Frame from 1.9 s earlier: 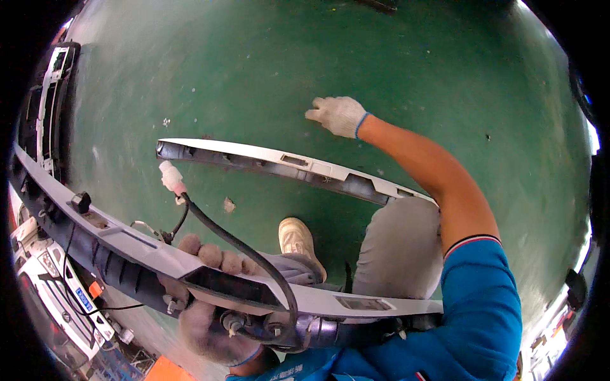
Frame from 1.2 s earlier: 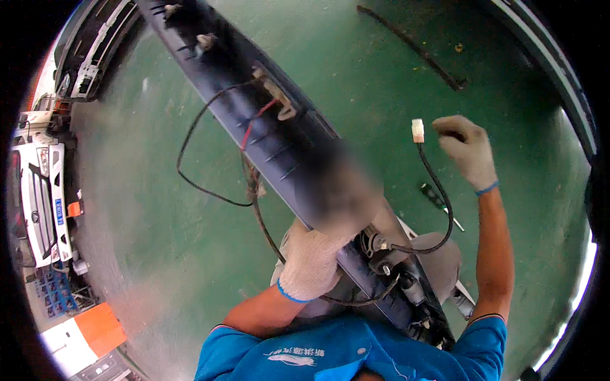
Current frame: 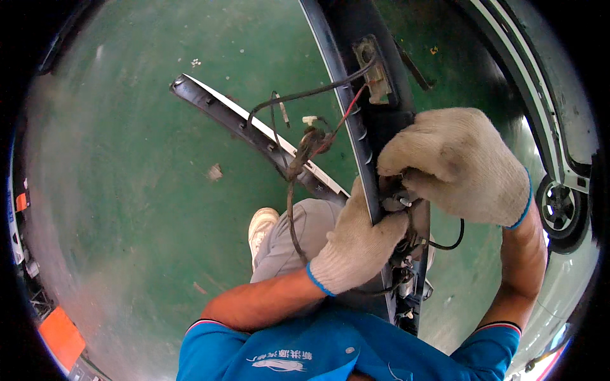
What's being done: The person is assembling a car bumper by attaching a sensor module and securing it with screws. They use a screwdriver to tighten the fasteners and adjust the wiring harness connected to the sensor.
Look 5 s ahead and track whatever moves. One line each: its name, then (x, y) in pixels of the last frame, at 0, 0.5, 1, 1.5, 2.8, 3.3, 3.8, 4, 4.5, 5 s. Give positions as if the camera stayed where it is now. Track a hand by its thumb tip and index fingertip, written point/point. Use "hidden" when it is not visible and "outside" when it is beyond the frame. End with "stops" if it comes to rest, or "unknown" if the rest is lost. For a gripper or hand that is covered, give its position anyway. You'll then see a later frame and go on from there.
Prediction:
black and white car trim panel with wiring: (386, 133) (383, 127) (384, 140) (376, 146) (360, 148) (385, 154) (392, 162) (399, 164) stops
screwdriver with green and black handle: hidden hidden hidden hidden (397, 175) (431, 198) (484, 240) (509, 264) (503, 261) (500, 278)
left hand: (394, 219)/(390, 179) (394, 217)/(389, 177) (401, 214)/(398, 179) (396, 222)/(396, 182) (391, 215)/(384, 172) (392, 206)/(404, 183) (386, 208)/(390, 195) (398, 208)/(401, 188) (398, 220)/(401, 204) (409, 227)/(413, 185)
right hand: (415, 176)/(400, 166) (408, 170)/(398, 162) (413, 175)/(404, 172) (412, 173)/(410, 164) (404, 180)/(401, 161) unknown

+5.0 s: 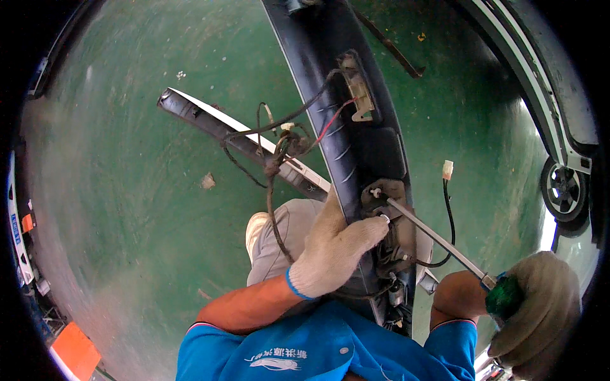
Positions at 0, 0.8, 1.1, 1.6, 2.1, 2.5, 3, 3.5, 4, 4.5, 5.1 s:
black and white car trim panel with wiring: (370, 167) (371, 166) (373, 164) (377, 164) (383, 174) (383, 178) (353, 156) (347, 154) (355, 154) (339, 147) (361, 154)
screwdriver with green and black handle: (481, 275) (490, 257) (490, 262) (480, 285) (494, 317) (494, 339) (489, 276) (493, 275) (487, 259) (485, 252) (480, 247)
left hand: (378, 227)/(383, 185) (375, 225)/(373, 183) (375, 223)/(377, 181) (377, 224)/(375, 175) (381, 252)/(391, 212) (365, 246)/(369, 205) (363, 222)/(367, 186) (362, 214)/(360, 174) (363, 214)/(360, 172) (359, 211)/(362, 176) (370, 219)/(367, 175)

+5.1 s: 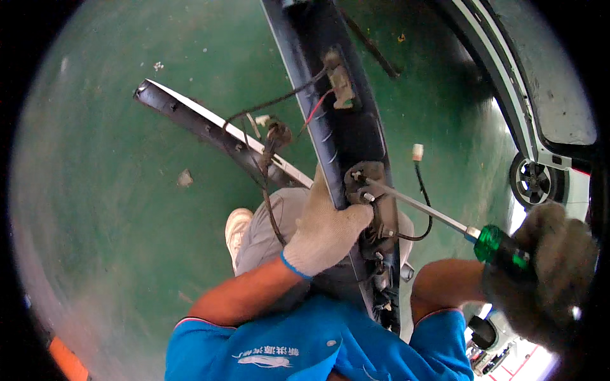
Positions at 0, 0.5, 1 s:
black and white car trim panel with wiring: (355, 152) (362, 161) (373, 169)
screwdriver with green and black handle: (469, 231) (470, 246) (474, 254)
left hand: (364, 212)/(358, 171) (367, 217)/(361, 178) (375, 223)/(370, 188)

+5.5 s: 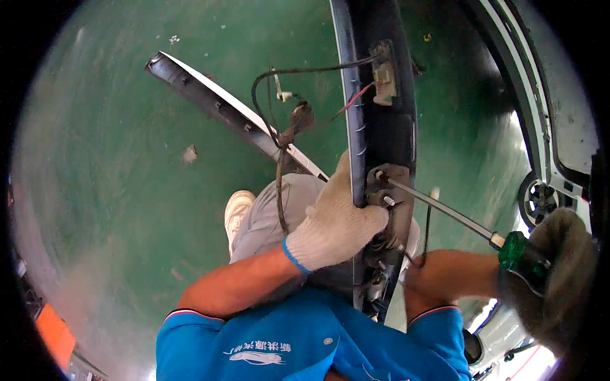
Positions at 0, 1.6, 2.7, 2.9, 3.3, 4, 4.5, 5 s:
black and white car trim panel with wiring: (383, 154) (363, 135) hidden hidden hidden hidden hidden hidden
left hand: (379, 214)/(373, 177) (357, 141)/(382, 158) unknown

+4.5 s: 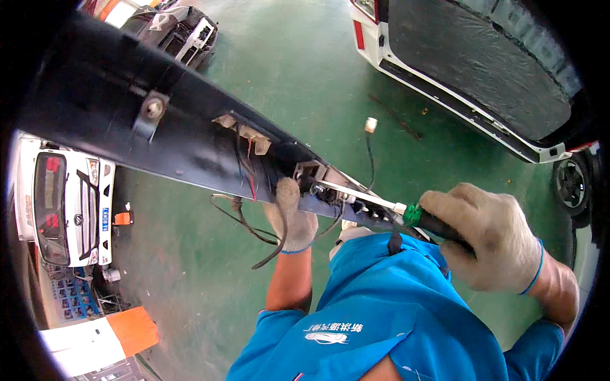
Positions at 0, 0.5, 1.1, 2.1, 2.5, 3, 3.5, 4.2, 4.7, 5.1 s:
black and white car trim panel with wiring: (278, 170) (253, 183) (256, 175) (314, 70) (336, 58) (358, 31) (359, 27) (355, 25) (359, 21) (362, 24)
screwdriver with green and black handle: (396, 208) (385, 227) (402, 242) (421, 66) (429, 54) (434, 55) (437, 35) (435, 44) (432, 29) (435, 34)
left hand: (270, 184)/(281, 158) (254, 198)/(268, 159) (281, 187)/(275, 143) (330, 69)/(325, 65) (363, 59)/(351, 52) (357, 30)/(326, 24) (356, 27)/(321, 22) (364, 26)/(322, 22) (373, 22)/(327, 16) (375, 24)/(331, 19)
right hand: (448, 238)/(429, 204) (426, 258)/(421, 233) (434, 279)/(442, 249) (456, 87)/(443, 67) (463, 67)/(447, 50) (466, 64)/(447, 44) (468, 41)/(446, 22) (465, 47)/(445, 34) (464, 33)/(442, 21) (465, 30)/(443, 26)

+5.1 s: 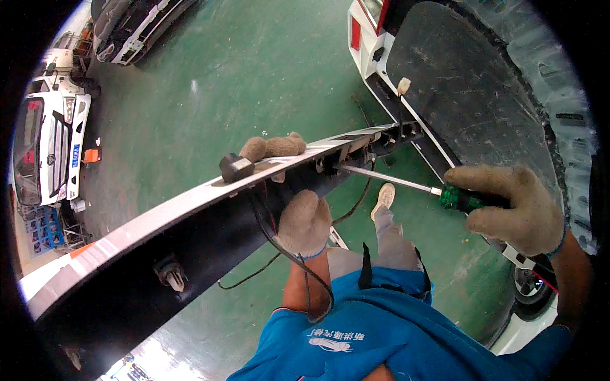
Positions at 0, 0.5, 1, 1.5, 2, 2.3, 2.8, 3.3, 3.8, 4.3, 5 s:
black and white car trim panel with wiring: (295, 174) (291, 174) (293, 176) (295, 188) (306, 190) (306, 189) (306, 191) (298, 183) (295, 173) (293, 170) (290, 177)
screwdriver with green and black handle: (434, 190) (430, 188) (428, 186) (439, 184) (444, 191) (439, 204) (445, 204) (439, 195) (436, 193) (435, 181) (433, 183)
left hand: (313, 189)/(251, 142) (306, 189)/(247, 141) (308, 195)/(256, 142) (279, 237)/(247, 136) (251, 186)/(271, 160) (274, 164)/(297, 165) (265, 164)/(291, 177) (272, 165)/(296, 171) (263, 167)/(280, 175) (256, 163)/(278, 172) (257, 172)/(277, 181)
right hand: (479, 224)/(459, 183) (479, 227)/(464, 191) (476, 218)/(455, 180) (488, 213)/(470, 167) (489, 226)/(475, 184) (485, 241)/(476, 204) (485, 239)/(465, 213) (477, 234)/(464, 188) (479, 233)/(461, 195) (480, 220)/(455, 184) (478, 216)/(452, 183)

